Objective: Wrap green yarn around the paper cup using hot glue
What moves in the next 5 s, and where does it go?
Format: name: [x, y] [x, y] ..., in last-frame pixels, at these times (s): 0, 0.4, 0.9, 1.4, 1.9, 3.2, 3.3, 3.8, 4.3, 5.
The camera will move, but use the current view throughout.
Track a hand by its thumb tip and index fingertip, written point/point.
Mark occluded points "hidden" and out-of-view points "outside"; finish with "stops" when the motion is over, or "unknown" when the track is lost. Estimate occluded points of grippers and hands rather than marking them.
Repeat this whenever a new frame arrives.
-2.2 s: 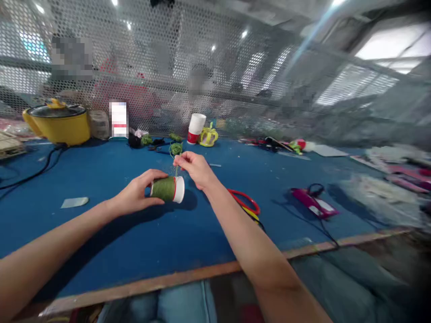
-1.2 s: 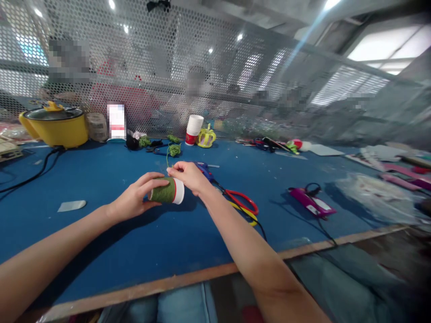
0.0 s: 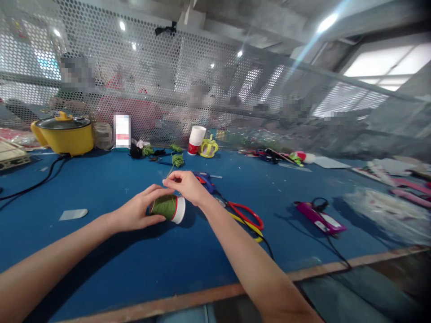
paper cup wrapped in green yarn: [168, 208] [167, 206] [164, 200] [160, 196] stops
blue hot glue gun: [205, 180] [205, 180] [201, 164] [197, 174] [193, 182] [193, 182] [193, 183] [194, 186] [193, 187] [192, 183]
left hand: [164, 216]/[174, 192] [163, 214]/[172, 195] [159, 209]/[167, 190] [155, 202]/[163, 187] stops
right hand: [161, 181]/[166, 185] [193, 163]/[194, 170] [204, 178]/[205, 170] [192, 185]/[192, 179] [189, 192]/[194, 199] [189, 194]/[195, 200] [190, 195]/[195, 201] [190, 198]/[196, 204] [191, 201]/[194, 203] [188, 195]/[193, 200]

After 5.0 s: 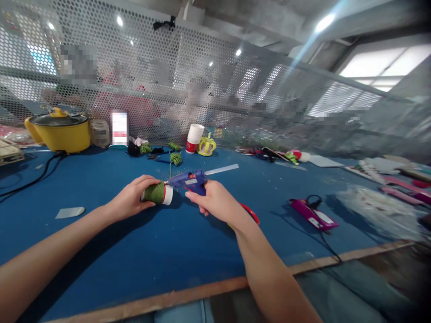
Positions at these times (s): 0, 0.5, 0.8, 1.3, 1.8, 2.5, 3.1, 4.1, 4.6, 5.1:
paper cup wrapped in green yarn: [158, 193] [160, 194] [160, 194] [160, 194] [167, 201] [165, 201] [164, 203] [167, 203] [168, 210] [161, 198]
blue hot glue gun: [191, 181] [188, 179] [193, 171] [198, 174] [206, 178] [206, 178] [206, 178] [206, 178] [206, 178] [198, 174]
left hand: [155, 200]/[162, 183] [155, 201]/[162, 185] [155, 201]/[162, 185] [153, 201]/[163, 185] [160, 206]/[171, 193] [162, 211]/[168, 190] [161, 213]/[168, 194] [161, 213]/[172, 190] [159, 219]/[175, 198] [153, 204]/[165, 188]
right hand: [187, 193]/[191, 198] [184, 190]/[188, 192] [189, 182]/[194, 182] [196, 171]/[200, 176] [163, 178]/[160, 181] [171, 171]/[169, 178] [165, 181]/[166, 189] [166, 181]/[169, 188] [166, 172]/[168, 179] [200, 181]/[202, 178]

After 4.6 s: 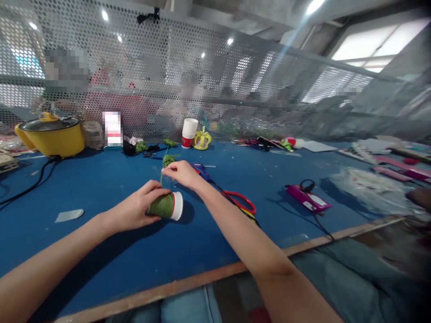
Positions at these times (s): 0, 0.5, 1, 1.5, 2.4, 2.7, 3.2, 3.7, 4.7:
paper cup wrapped in green yarn: [166, 205] [159, 194] [157, 193] [157, 192] [157, 192] [157, 191] [156, 189] [155, 189] [158, 194]
blue hot glue gun: [201, 170] [195, 168] [192, 165] [188, 174] [188, 175] [189, 174] [189, 177] [187, 179] [185, 175]
left hand: [158, 215]/[172, 193] [152, 201]/[162, 184] [154, 203]/[162, 184] [154, 200]/[161, 184] [155, 200]/[160, 182] [155, 200]/[160, 181] [155, 197]/[158, 179] [155, 196]/[157, 179] [155, 201]/[161, 185]
right hand: [162, 169]/[165, 175] [197, 175]/[199, 171] [186, 177]/[186, 177] [184, 183]/[190, 192] [185, 187]/[192, 194] [185, 187]/[193, 195] [184, 191]/[192, 197] [184, 192]/[191, 199] [182, 186]/[189, 194]

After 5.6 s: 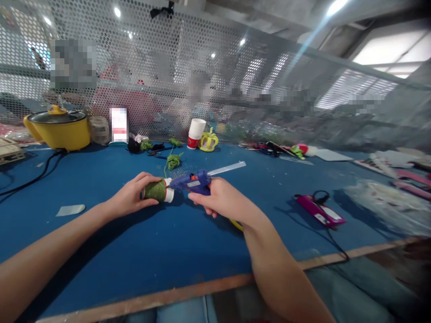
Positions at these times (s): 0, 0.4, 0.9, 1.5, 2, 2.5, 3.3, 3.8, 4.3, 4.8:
paper cup wrapped in green yarn: [159, 190] [158, 189] [158, 189] [161, 192] [160, 191] [164, 196] [166, 200] [167, 199] [167, 198] [164, 196]
blue hot glue gun: [195, 182] [193, 183] [194, 181] [191, 175] [201, 165] [205, 174] stops
left hand: [158, 200]/[162, 181] [158, 198]/[161, 180] [158, 198]/[161, 180] [158, 201]/[164, 185] [157, 201]/[163, 183] [158, 205]/[169, 189] [163, 211]/[168, 188] [163, 209]/[171, 190] [161, 206]/[171, 193] [165, 204]/[163, 185]
right hand: [190, 195]/[197, 202] [190, 197]/[197, 203] [189, 194]/[195, 201] [185, 188]/[191, 196] [200, 162]/[204, 173] [165, 168]/[163, 187] [172, 169]/[174, 174] [167, 176]/[170, 182] [169, 176]/[172, 184] [165, 178]/[168, 183]

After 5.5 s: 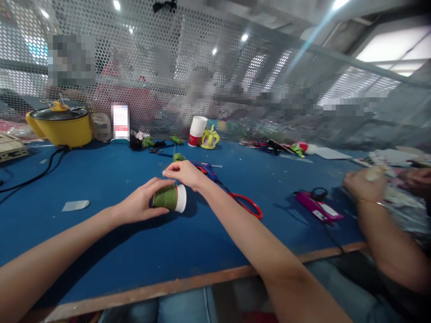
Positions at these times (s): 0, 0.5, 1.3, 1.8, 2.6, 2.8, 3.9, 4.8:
paper cup wrapped in green yarn: [170, 198] [172, 205] [163, 188] [161, 191] [163, 188] [162, 188] [153, 174] [157, 176]
scissors with red and yellow handles: [242, 203] [242, 203] [228, 199] [231, 200] [229, 196] [231, 186] [187, 186] [190, 187]
small bundle of green yarn: [178, 158] [159, 135] [156, 153] stops
left hand: [167, 210]/[174, 184] [169, 217]/[178, 192] [163, 200]/[164, 179] [162, 201]/[162, 181] [165, 199]/[163, 179] [164, 198]/[162, 180] [160, 180]/[151, 166] [154, 170]/[154, 169]
right hand: [162, 173]/[165, 176] [165, 137]/[164, 140] [233, 205]/[227, 202] [251, 200]/[245, 202] [235, 203]/[224, 199] [235, 196]/[223, 186] [176, 202]/[186, 183] [183, 195]/[190, 188]

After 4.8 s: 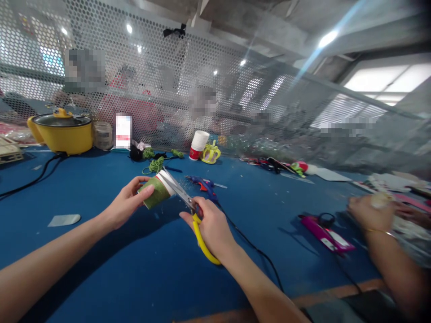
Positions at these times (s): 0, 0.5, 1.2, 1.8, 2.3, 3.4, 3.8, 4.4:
left hand: [153, 184]/[153, 182] [158, 190]/[151, 181] [159, 195]/[151, 181] [156, 188]/[155, 185] [161, 195]/[156, 185] [159, 196]/[153, 182] [155, 188]/[157, 188] [158, 193]/[153, 184]
right hand: [182, 213]/[190, 205] [182, 213]/[189, 206] [179, 217]/[189, 204] [181, 216]/[189, 207] [179, 218]/[188, 206] [177, 220]/[187, 210] [175, 226]/[188, 209] [176, 222]/[188, 212]

